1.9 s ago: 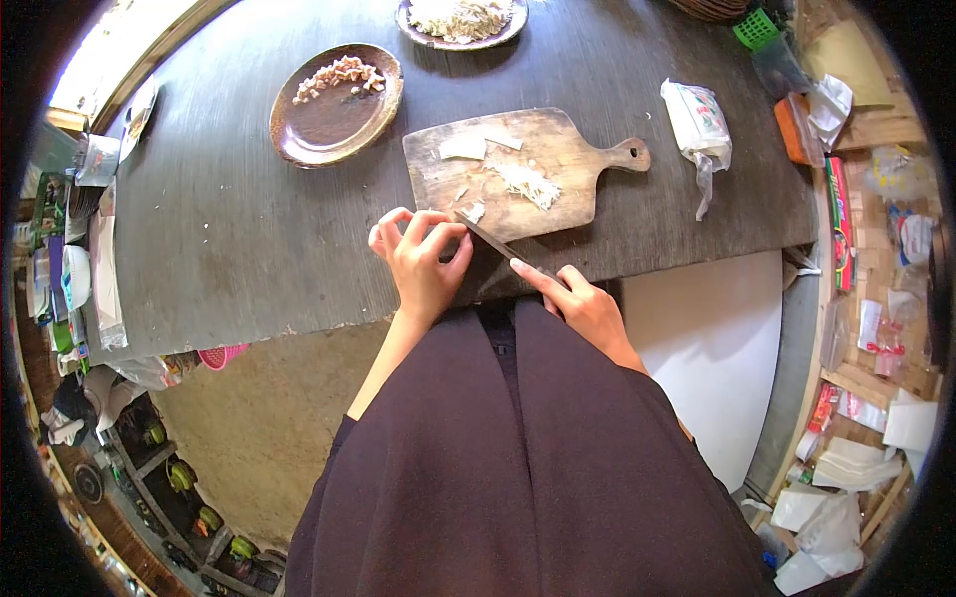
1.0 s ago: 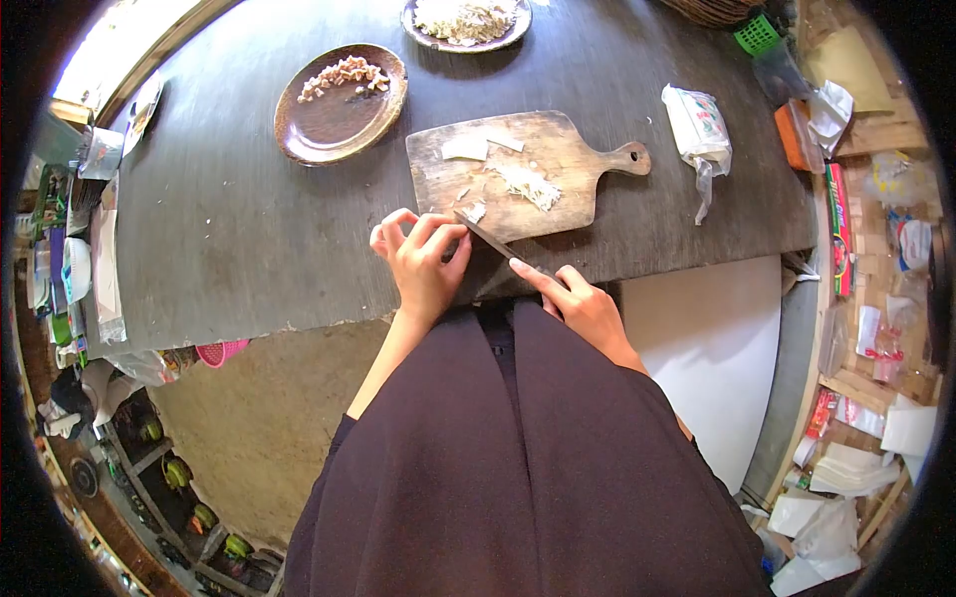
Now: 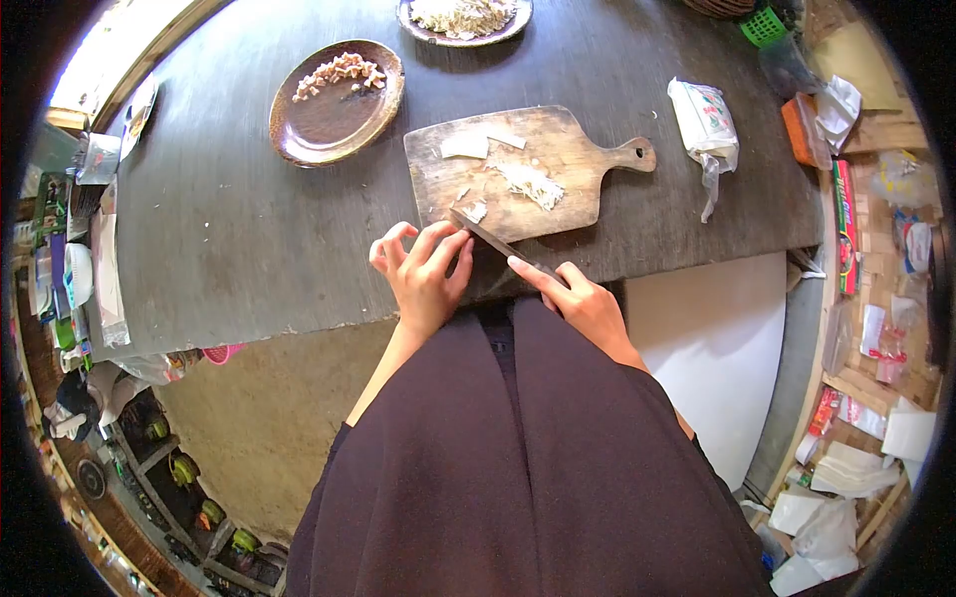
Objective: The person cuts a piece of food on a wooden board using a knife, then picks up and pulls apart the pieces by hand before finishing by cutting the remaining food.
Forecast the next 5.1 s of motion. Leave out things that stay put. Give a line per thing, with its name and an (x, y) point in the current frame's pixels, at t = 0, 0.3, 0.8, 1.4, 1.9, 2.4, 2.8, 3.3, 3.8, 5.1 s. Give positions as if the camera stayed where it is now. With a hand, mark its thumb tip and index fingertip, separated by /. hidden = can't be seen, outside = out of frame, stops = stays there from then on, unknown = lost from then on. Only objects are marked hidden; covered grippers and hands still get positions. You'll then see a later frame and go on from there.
kitchen knife with dark handle: (508, 252) (511, 257) (512, 261) (513, 262) (511, 260) (510, 258) (515, 261) (562, 226) (606, 189) (600, 166)
pale flat food strip: (506, 137) (506, 137) (506, 137) (506, 137) (506, 137) (506, 137) (506, 137) (506, 137) (506, 137) (488, 117)
left hand: (465, 244)/(462, 235) (466, 244)/(460, 237) (465, 246)/(461, 238) (466, 246)/(461, 239) (467, 245)/(461, 238) (465, 246)/(462, 238) (461, 247)/(463, 236) (454, 232)/(457, 222) (491, 158)/(492, 131) (478, 122)/(471, 117)

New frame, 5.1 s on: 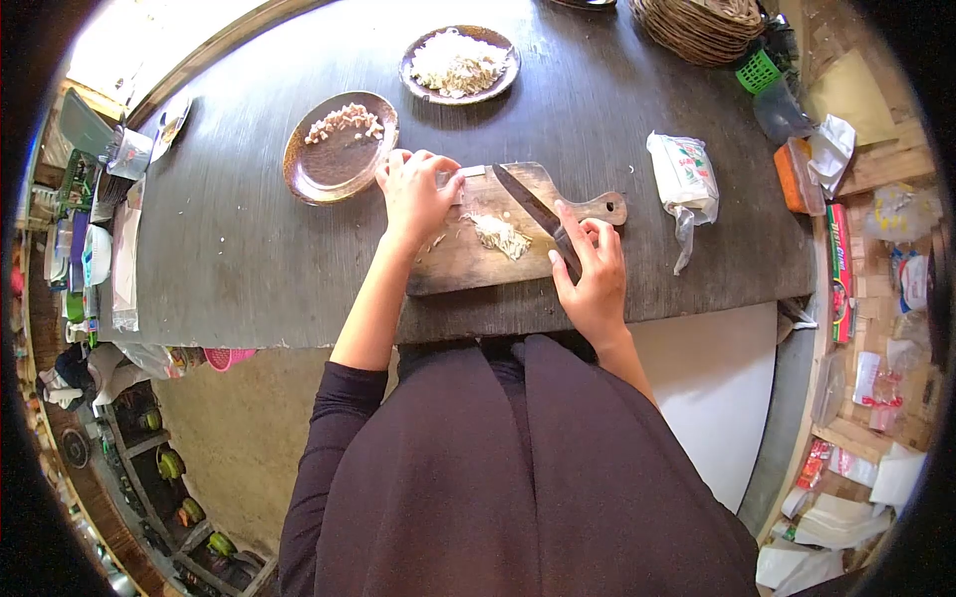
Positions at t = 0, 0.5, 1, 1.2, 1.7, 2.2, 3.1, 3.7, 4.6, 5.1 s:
pale flat food strip: (469, 172) (495, 233) (488, 255) (488, 257) (485, 274) (483, 277) (490, 286) (489, 262) stops
left hand: (459, 177)/(453, 171) (479, 240)/(475, 236) (460, 263)/(476, 247) (453, 263)/(474, 248) (462, 280)/(479, 266) (467, 287)/(469, 262) (486, 309)/(476, 282) (484, 278)/(470, 261) (478, 279)/(471, 265) (482, 274)/(463, 258)
right hand: (554, 257)/(561, 206) (527, 251)/(530, 214) (503, 260)/(503, 251) (499, 258)/(502, 250) (495, 272)/(494, 264) (489, 276)/(486, 271) (488, 283)/(485, 276) (499, 261)/(500, 252) (492, 283)/(492, 265) (500, 267)/(503, 257)

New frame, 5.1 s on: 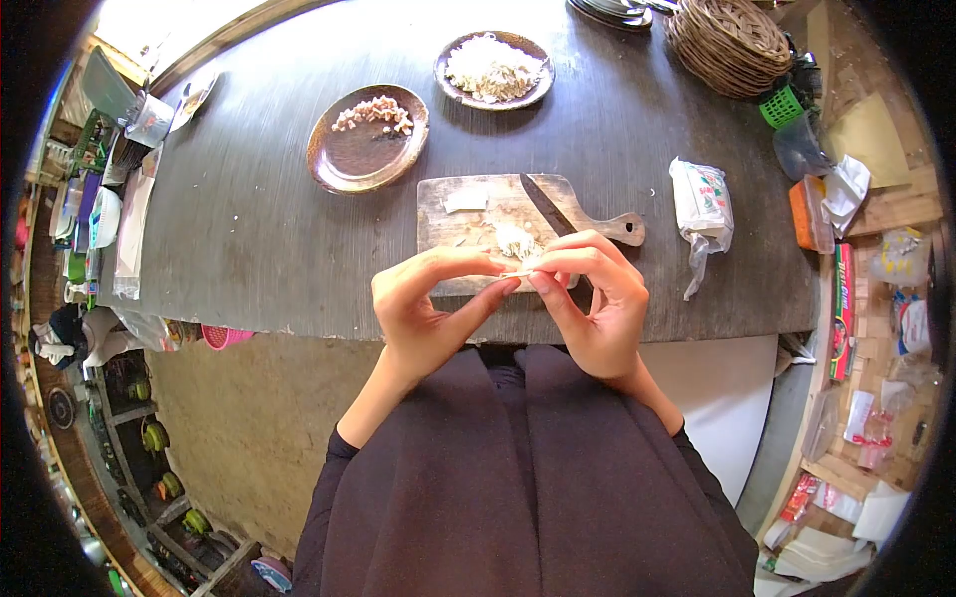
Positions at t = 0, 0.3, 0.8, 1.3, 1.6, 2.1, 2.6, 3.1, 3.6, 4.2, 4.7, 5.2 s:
kitchen knife with dark handle: (562, 224) (562, 224) (562, 224) (569, 235) (572, 239) (534, 284) (527, 289) (520, 298) stops
pale flat food strip: (517, 273) (516, 273) (507, 267) (481, 266) stops
left hand: (509, 282)/(494, 264) (504, 283)/(489, 266) (501, 282)/(491, 255) (478, 270)/(471, 265) (476, 267)/(470, 261) (474, 271)/(468, 261) stops

